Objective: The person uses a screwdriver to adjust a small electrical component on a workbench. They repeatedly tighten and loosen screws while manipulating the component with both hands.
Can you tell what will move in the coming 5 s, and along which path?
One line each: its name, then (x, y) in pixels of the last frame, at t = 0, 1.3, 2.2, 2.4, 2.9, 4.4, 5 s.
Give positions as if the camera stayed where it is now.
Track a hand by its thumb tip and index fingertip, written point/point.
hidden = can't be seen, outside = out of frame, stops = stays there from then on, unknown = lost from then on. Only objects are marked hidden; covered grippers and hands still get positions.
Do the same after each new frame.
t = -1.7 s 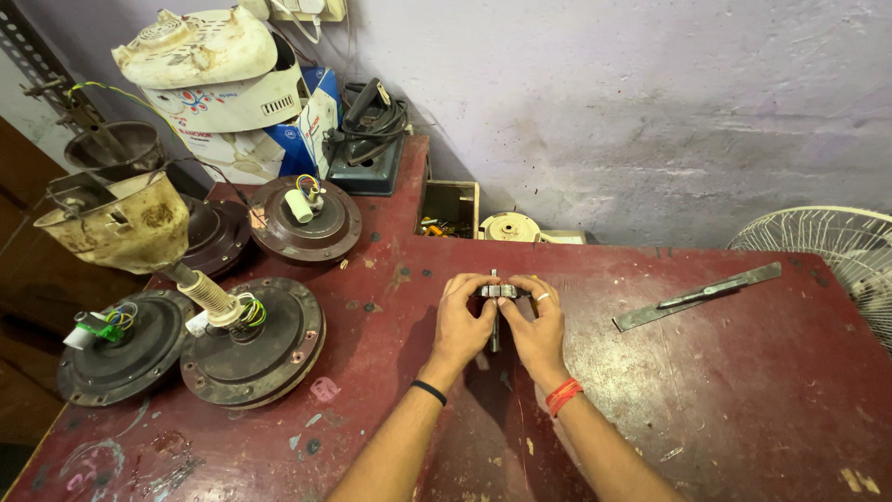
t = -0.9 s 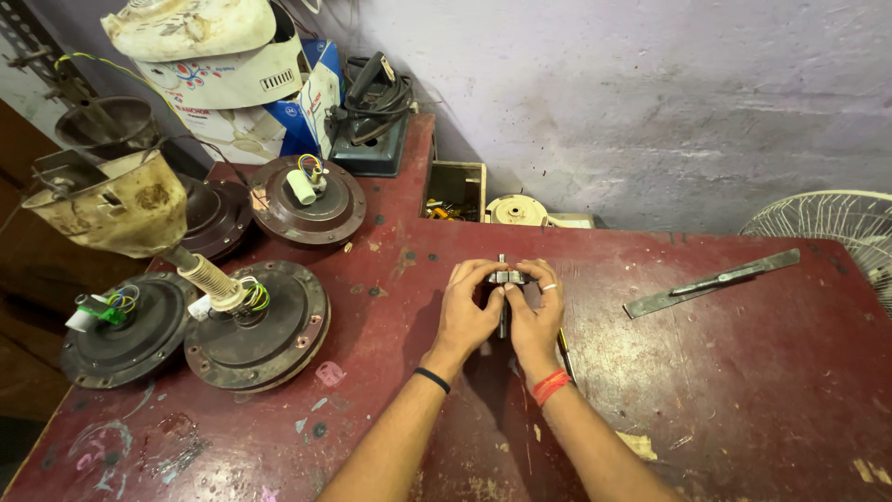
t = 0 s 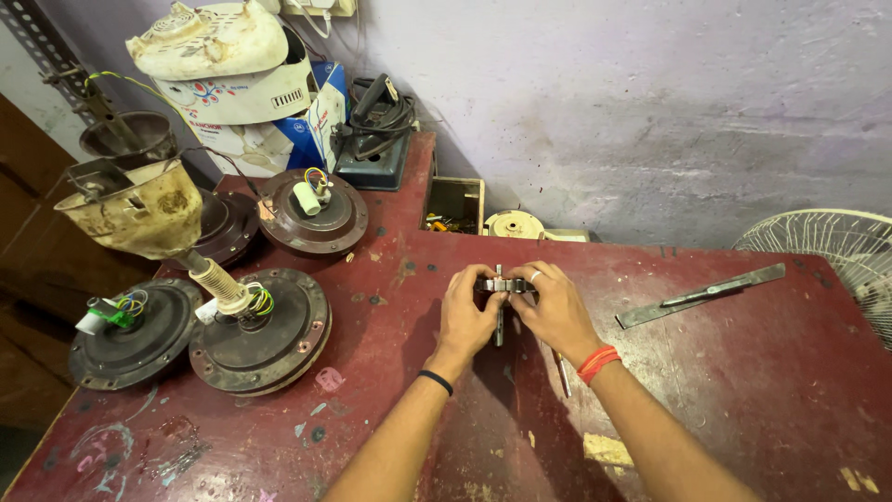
thin copper wire: hidden hidden (526, 406) (522, 407) (516, 385) (514, 397) hidden
left hand: (501, 293)/(489, 274) (506, 294)/(500, 277) (503, 294)/(505, 276) stops
right hand: (513, 297)/(511, 277) (518, 276)/(517, 271) (515, 306)/(515, 302) (522, 327)/(516, 326) (522, 483)/(530, 489) (509, 317)/(505, 318) (508, 438)/(517, 434)

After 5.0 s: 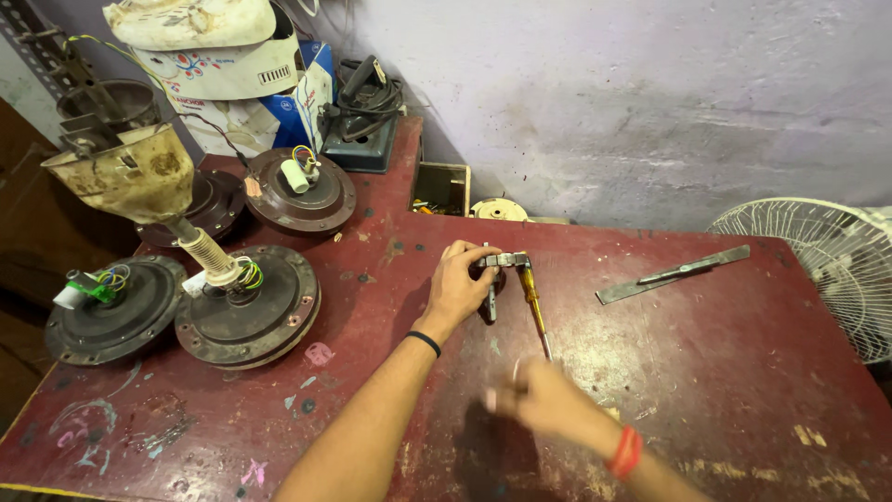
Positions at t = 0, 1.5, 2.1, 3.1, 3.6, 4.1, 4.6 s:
right hand: (493, 402)/(501, 399) (500, 246)/(506, 247) (502, 239)/(507, 242) (518, 271)/(519, 273) (504, 293)/(505, 294) (511, 335)/(505, 335) (500, 395)/(510, 395)

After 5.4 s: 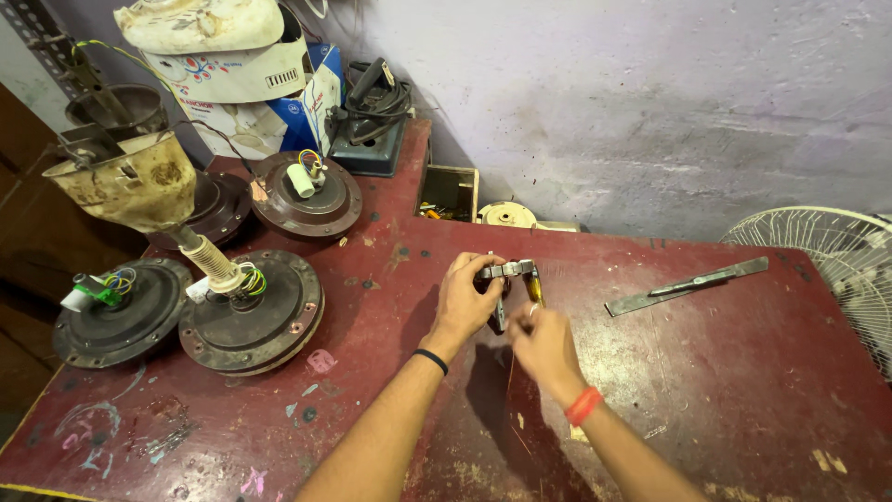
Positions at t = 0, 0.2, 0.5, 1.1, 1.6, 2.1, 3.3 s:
thin copper wire: (510, 397) (511, 394) (512, 390) (513, 380) (503, 382) (493, 383) (515, 373)
left hand: (498, 280)/(499, 263) (499, 279)/(500, 262) (501, 280)/(502, 263) (500, 281)/(503, 264) (502, 280)/(503, 263) (485, 299)/(508, 268) (483, 296)/(501, 265)
right hand: (516, 326)/(510, 327) (506, 418)/(507, 422) (507, 430)/(516, 431) (523, 307)/(519, 304) (507, 500)/(523, 499) (505, 301)/(510, 293) (509, 257)/(514, 255)

